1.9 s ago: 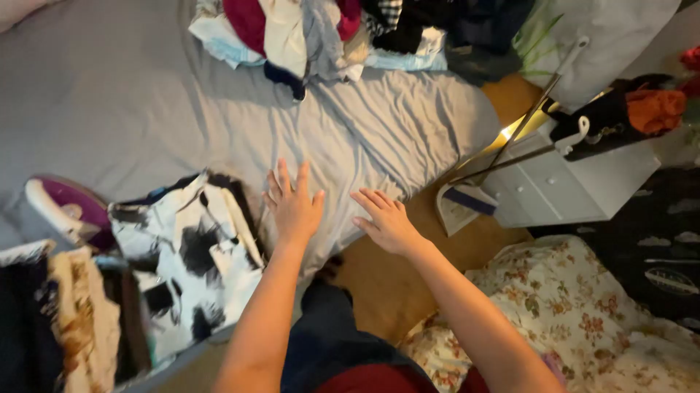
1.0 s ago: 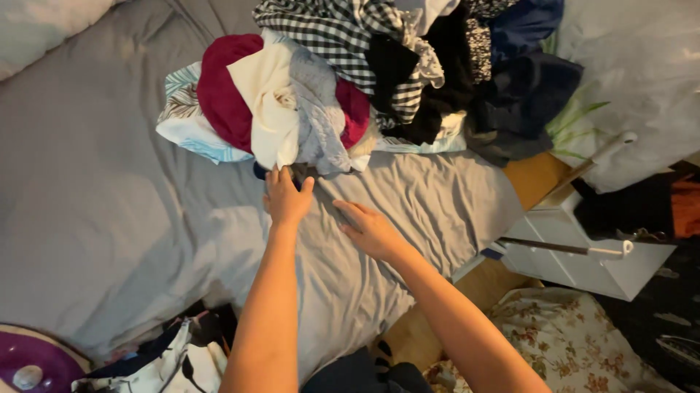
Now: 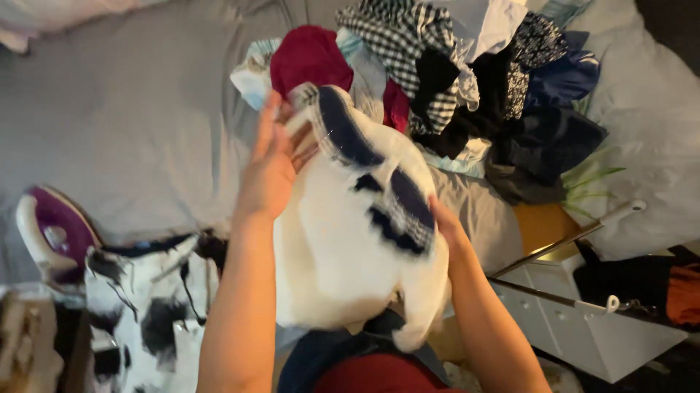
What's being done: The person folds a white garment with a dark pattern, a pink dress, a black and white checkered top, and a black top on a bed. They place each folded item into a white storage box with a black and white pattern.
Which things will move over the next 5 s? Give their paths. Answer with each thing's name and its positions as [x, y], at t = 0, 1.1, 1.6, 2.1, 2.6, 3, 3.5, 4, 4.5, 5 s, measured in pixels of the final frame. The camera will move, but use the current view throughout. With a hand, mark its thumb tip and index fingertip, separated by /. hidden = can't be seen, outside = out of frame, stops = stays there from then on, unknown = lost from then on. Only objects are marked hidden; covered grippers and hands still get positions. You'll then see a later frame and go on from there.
white top with navy collar: [350, 235] [354, 233] [393, 224] [389, 226] [355, 246] [352, 243] [349, 247] [348, 250] [355, 249] [366, 232]
left hand: [285, 134]/[276, 96] [413, 237]/[391, 224] [275, 253]/[277, 237] [254, 274]/[268, 264] [289, 330]/[296, 315] [330, 271]/[332, 250] [289, 238]/[268, 233] [271, 247]/[235, 248] [266, 242]/[255, 248] [227, 211]/[218, 201]
right hand: [431, 196]/[402, 198] [471, 202]/[450, 200] [524, 161]/[520, 153] [586, 219]/[582, 232] [444, 284]/[451, 280] [441, 226]/[443, 219] [432, 204]/[440, 197] [450, 193]/[454, 195] [463, 215]/[466, 217] [519, 167]/[529, 157]

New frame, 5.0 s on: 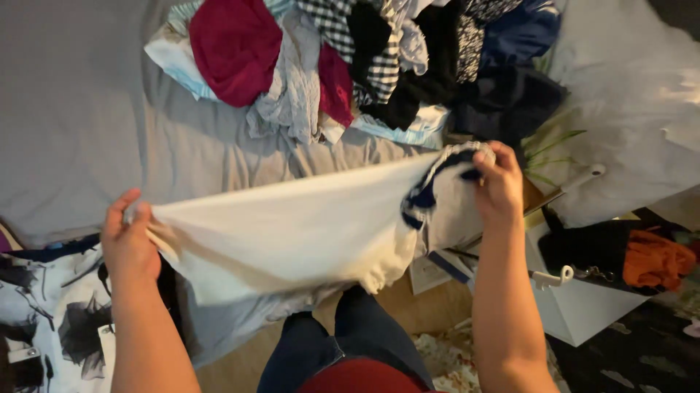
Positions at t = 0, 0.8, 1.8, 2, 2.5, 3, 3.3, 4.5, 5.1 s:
white top with navy collar: [306, 229] [305, 199] [304, 218] [304, 218] [306, 224] [309, 215] [303, 214] [316, 200] [314, 214]
left hand: [147, 207]/[136, 195] [190, 272]/[184, 262] [256, 258]/[251, 242] [333, 222]/[326, 216] [347, 202]/[360, 217] [299, 207]/[297, 206] [237, 200]/[238, 180] [213, 186]/[209, 182] [220, 226]/[217, 222]
right hand: [478, 156]/[489, 145] [448, 214]/[447, 197] [411, 202]/[414, 197] [385, 184]/[392, 169] [413, 207]/[410, 203] [399, 188]/[409, 177] [394, 179]/[403, 176] [402, 140]/[404, 131] [411, 198]/[410, 179]

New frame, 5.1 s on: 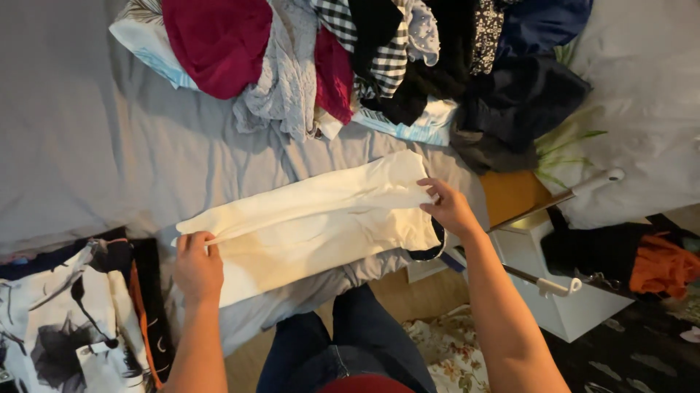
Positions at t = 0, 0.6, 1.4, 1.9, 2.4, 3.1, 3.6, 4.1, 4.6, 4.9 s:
white top with navy collar: [317, 227] [319, 224] [321, 233] [310, 235] [321, 228] [364, 207] [367, 210] [384, 203] [375, 201] [370, 200]
left hand: [214, 244]/[211, 239] [372, 227]/[371, 196] [386, 202]/[375, 185] [209, 257]/[173, 272] [240, 241]/[230, 234] [358, 225]/[340, 205] [329, 224]/[310, 225] [348, 218]/[338, 219] [330, 210]/[314, 208] [335, 210]/[316, 215]
right hand: [421, 207]/[421, 186] [427, 216]/[415, 208] [426, 190]/[425, 174] [348, 243]/[344, 215] [355, 213]/[356, 198] [393, 204]/[392, 190] [416, 203]/[425, 183] [422, 193]/[403, 204] [405, 192]/[408, 190] [396, 190]/[404, 184]

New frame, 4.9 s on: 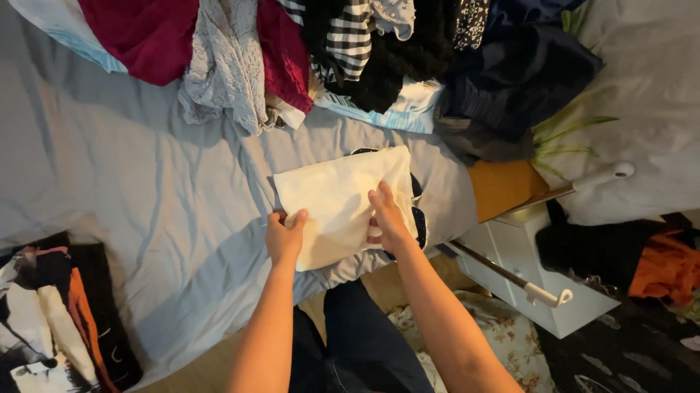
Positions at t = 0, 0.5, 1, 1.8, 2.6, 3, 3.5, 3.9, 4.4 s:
white top with navy collar: [342, 203] [343, 204] [397, 209] [364, 284] [145, 359] [12, 375] outside outside outside
left hand: [305, 212]/[286, 216] [319, 213]/[315, 209] [403, 252]/[402, 249] [245, 386]/[281, 306] outside outside outside outside outside
right hand: [371, 193]/[382, 184] [370, 188]/[381, 183] [389, 181]/[365, 193] [385, 260]/[352, 253] [136, 328]/[116, 318] outside outside outside outside

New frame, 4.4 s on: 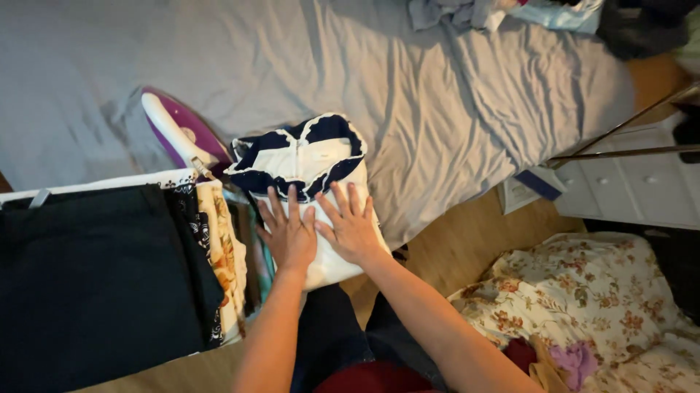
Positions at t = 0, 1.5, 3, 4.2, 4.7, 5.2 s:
dark pink dress: outside outside [655, 4] outside outside [606, 91]
left hand: [313, 211]/[291, 188] [548, 69]/[552, 36] outside outside outside [470, 145]/[472, 139]
right hand: [317, 226]/[319, 195] [588, 85]/[574, 85] outside outside outside [641, 198]/[629, 184]

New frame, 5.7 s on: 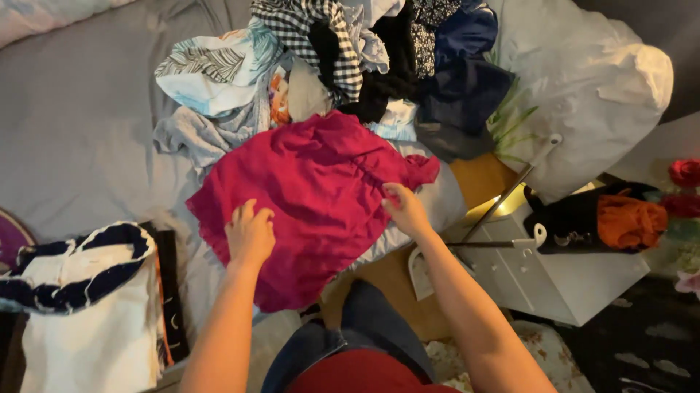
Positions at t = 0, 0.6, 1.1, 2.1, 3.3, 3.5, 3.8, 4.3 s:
dark pink dress: [306, 202] [295, 175] [298, 172] [295, 185] [316, 210] [314, 198] [309, 197] [309, 192]
left hand: [271, 225]/[270, 215] [342, 150]/[340, 125] [285, 170]/[278, 173] [318, 147]/[304, 134] [313, 175]/[305, 177] [314, 193]/[313, 189] [313, 188]/[320, 183] [305, 167]/[300, 149]
right hand: [382, 203]/[384, 187] [387, 173]/[397, 162] [356, 184]/[355, 182] [364, 197]/[369, 194] [388, 214]/[390, 207] [369, 193]/[370, 184] [344, 187]/[348, 180] [354, 184]/[359, 178]

